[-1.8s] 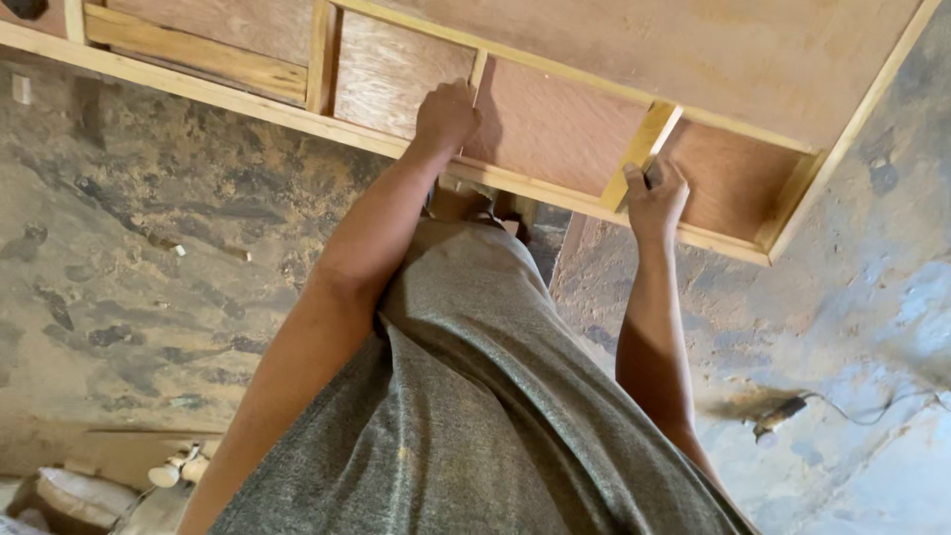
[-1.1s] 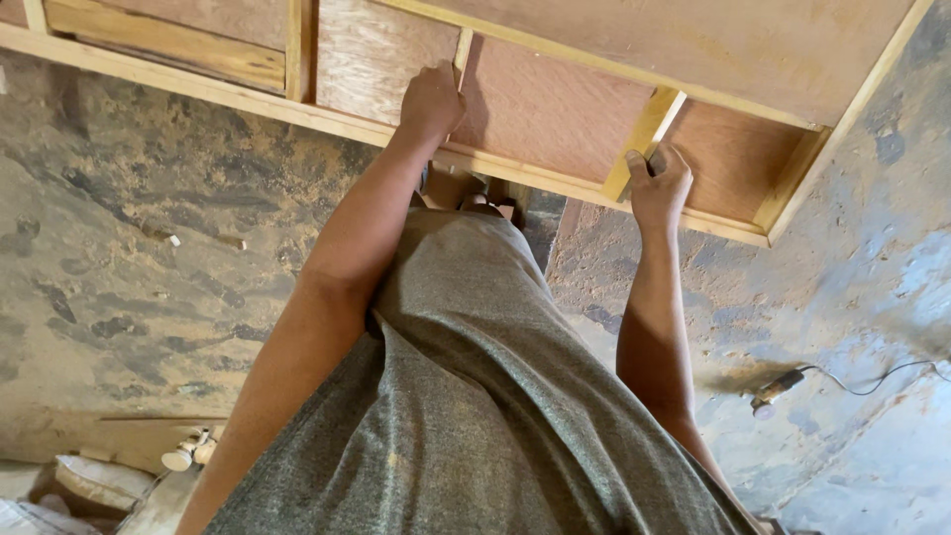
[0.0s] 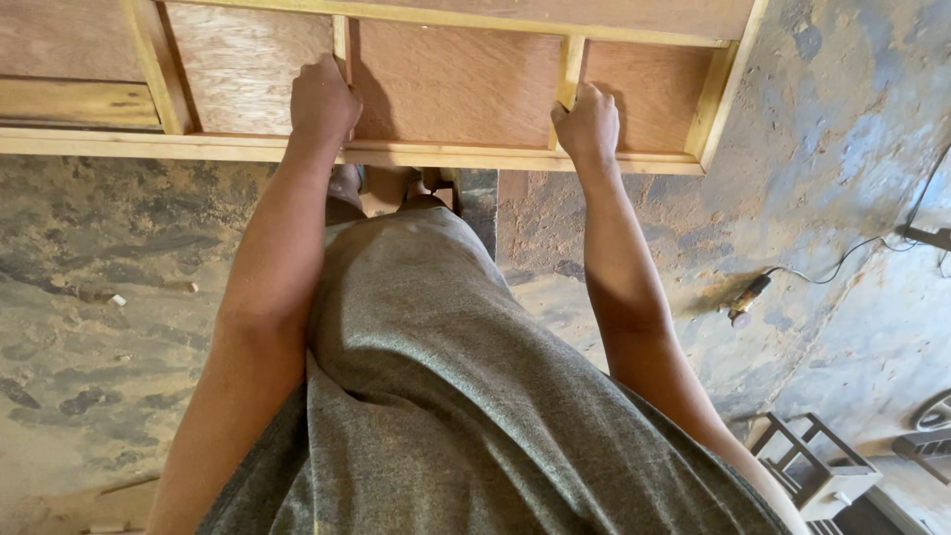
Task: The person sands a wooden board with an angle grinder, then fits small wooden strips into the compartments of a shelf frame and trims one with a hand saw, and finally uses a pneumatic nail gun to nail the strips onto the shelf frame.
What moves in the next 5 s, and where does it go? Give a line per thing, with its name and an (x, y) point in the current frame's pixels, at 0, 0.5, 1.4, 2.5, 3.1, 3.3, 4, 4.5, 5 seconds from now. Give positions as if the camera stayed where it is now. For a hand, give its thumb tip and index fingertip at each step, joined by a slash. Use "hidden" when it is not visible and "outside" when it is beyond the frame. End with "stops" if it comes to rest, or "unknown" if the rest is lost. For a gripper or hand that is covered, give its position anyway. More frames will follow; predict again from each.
short yellowish wooden strip: (568, 89) (564, 87) (578, 85) (579, 77) (587, 79) (583, 80) (410, 121) hidden hidden
thin pale wooden strip: (342, 71) (342, 69) (358, 65) (361, 61) (369, 54) (369, 54) (369, 54) hidden hidden
left hand: (357, 88)/(338, 70) (355, 80)/(335, 60) (377, 81)/(350, 59) (383, 83)/(356, 69) (312, 112)/(287, 102) (257, 142)/(230, 137) (99, 216)/(93, 212) outside outside
right hand: (555, 103)/(570, 99) (549, 102)/(568, 91) (564, 102)/(588, 94) (569, 99)/(591, 93) (608, 76)/(631, 91) (603, 66)/(618, 87) (111, 110)/(120, 93) outside outside

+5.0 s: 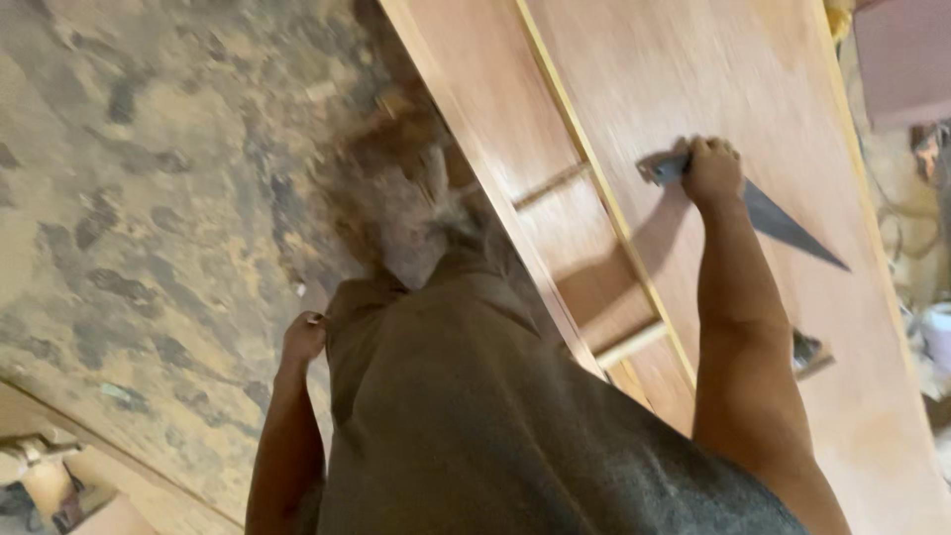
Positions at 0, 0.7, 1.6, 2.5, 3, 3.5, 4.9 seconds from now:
hand saw: (743, 201) (710, 166) stops
left hand: (334, 305)/(330, 306) (137, 41)/(155, 57) outside outside outside outside outside
right hand: (687, 160)/(690, 146) (380, 108)/(402, 89) outside outside outside unknown

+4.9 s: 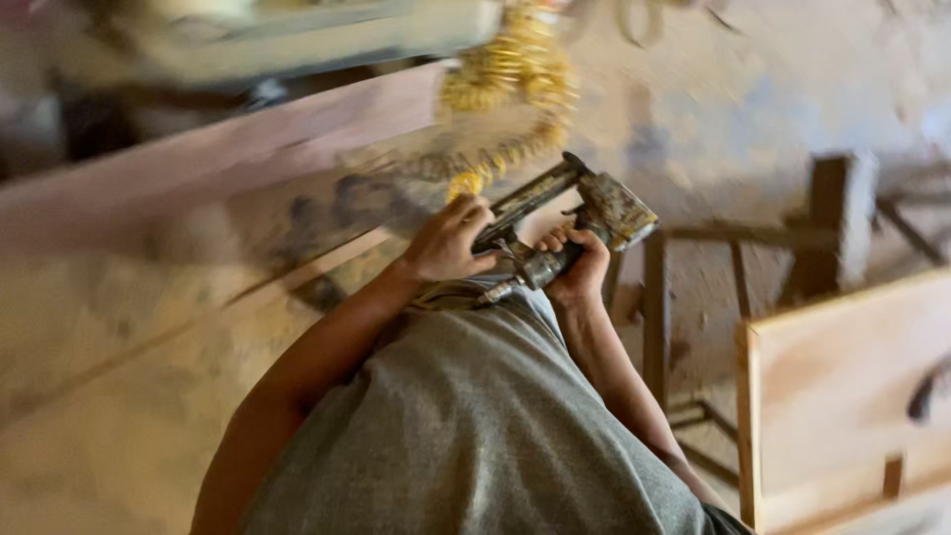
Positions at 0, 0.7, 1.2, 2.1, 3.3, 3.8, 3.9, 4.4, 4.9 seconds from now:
pneumatic nail gun: (572, 223) (322, 239) (253, 126) (33, 113) (76, 92) (133, 122) (139, 128) (164, 137) (364, 422)
silver strip of nails: hidden hidden hidden hidden hidden hidden hidden outside (339, 354)
yellow coiled air hose: (508, 89) (403, 103) (423, 65) (403, 120) outside (11, 11) (19, 21) (105, 25) (353, 208)
left hand: (492, 255)/(485, 223) (194, 332)/(176, 329) outside/(184, 7) (73, 31)/(118, 43) unknown
right hand: (574, 234)/(571, 240) (352, 250)/(357, 250) (243, 160)/(249, 158) (44, 167)/(62, 149) (58, 142)/(66, 141) (109, 163)/(114, 164) (114, 169)/(118, 170) (138, 173)/(142, 172) (339, 441)/(339, 429)

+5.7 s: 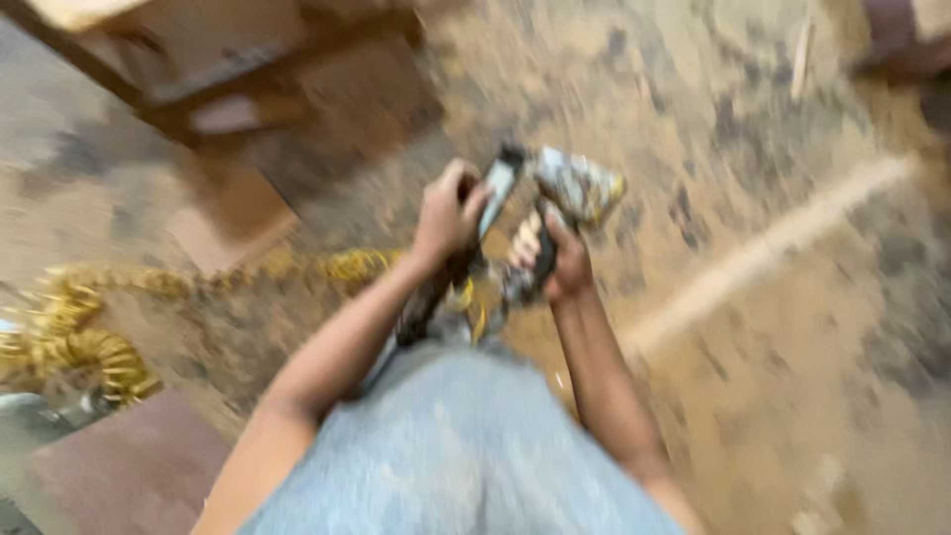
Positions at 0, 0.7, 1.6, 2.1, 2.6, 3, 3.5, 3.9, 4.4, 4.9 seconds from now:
pneumatic nail gun: (535, 208) (657, 16) outside outside outside outside outside outside outside outside
silver strip of nails: (495, 193) (625, 3) outside hidden hidden hidden hidden hidden hidden hidden
yellow coiled air hose: (223, 278) (374, 99) outside outside outside outside outside outside outside outside
left hand: (493, 184)/(479, 179) (608, 17)/(589, 29) outside outside outside outside outside outside outside outside
right hand: (558, 208)/(542, 226) outside/(674, 17) outside outside outside outside outside outside outside outside

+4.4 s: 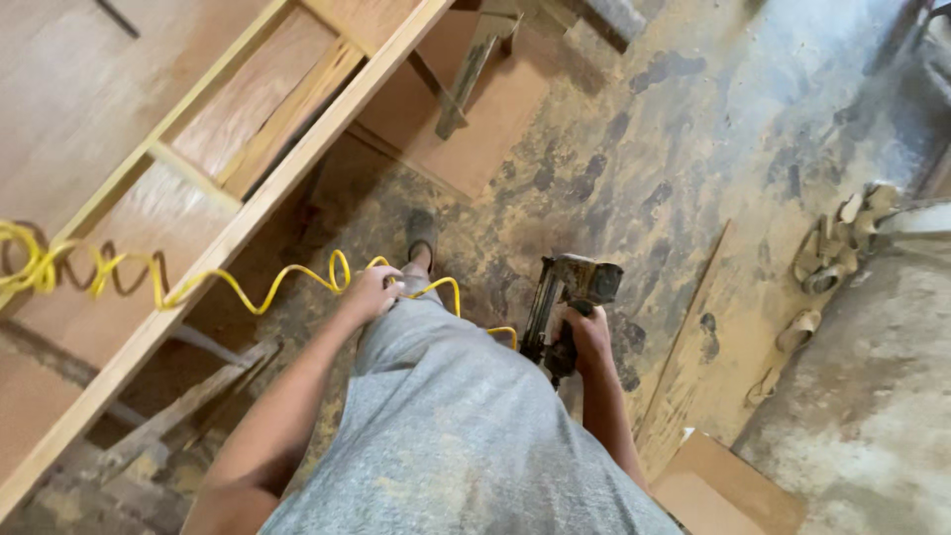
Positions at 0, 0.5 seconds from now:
pneumatic nail gun: (569, 300) (556, 120)
yellow coiled air hose: (223, 279) (260, 225)
left hand: (408, 281)/(406, 270) (598, 130)/(675, 87)
right hand: (562, 308)/(562, 310) (556, 123)/(558, 131)

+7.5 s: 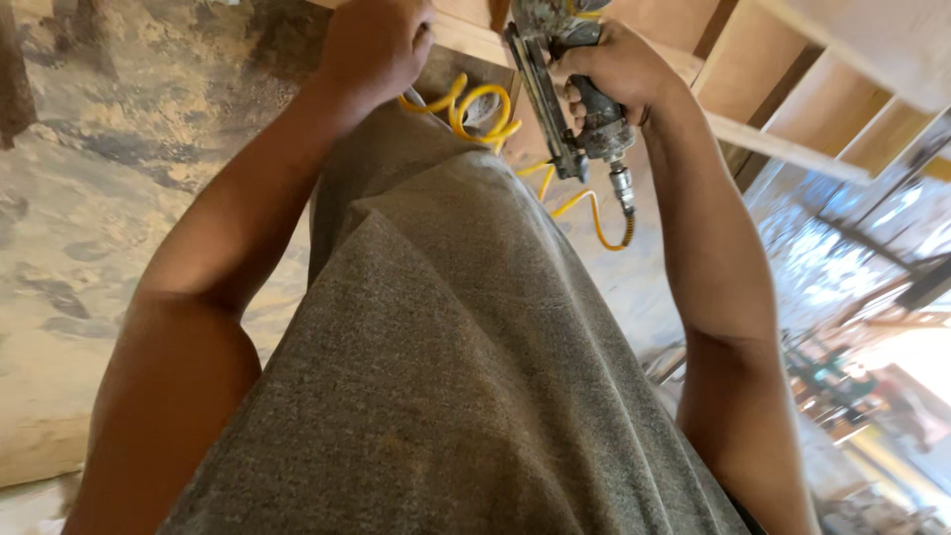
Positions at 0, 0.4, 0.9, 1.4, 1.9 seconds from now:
pneumatic nail gun: (569, 74) (598, 36) (606, 12) (611, 30) (628, 148)
yellow coiled air hose: (475, 116) (506, 111) (524, 94) (529, 102) (547, 108)
left hand: (448, 24)/(440, 12) (463, 46)/(451, 36) (462, 45)/(450, 35) (475, 43)/(462, 30) (525, 14)/outside
right hand: (557, 73)/(559, 71) (553, 18)/(559, 30) (538, 1)/outside (561, 18)/(581, 8) (620, 164)/(619, 146)

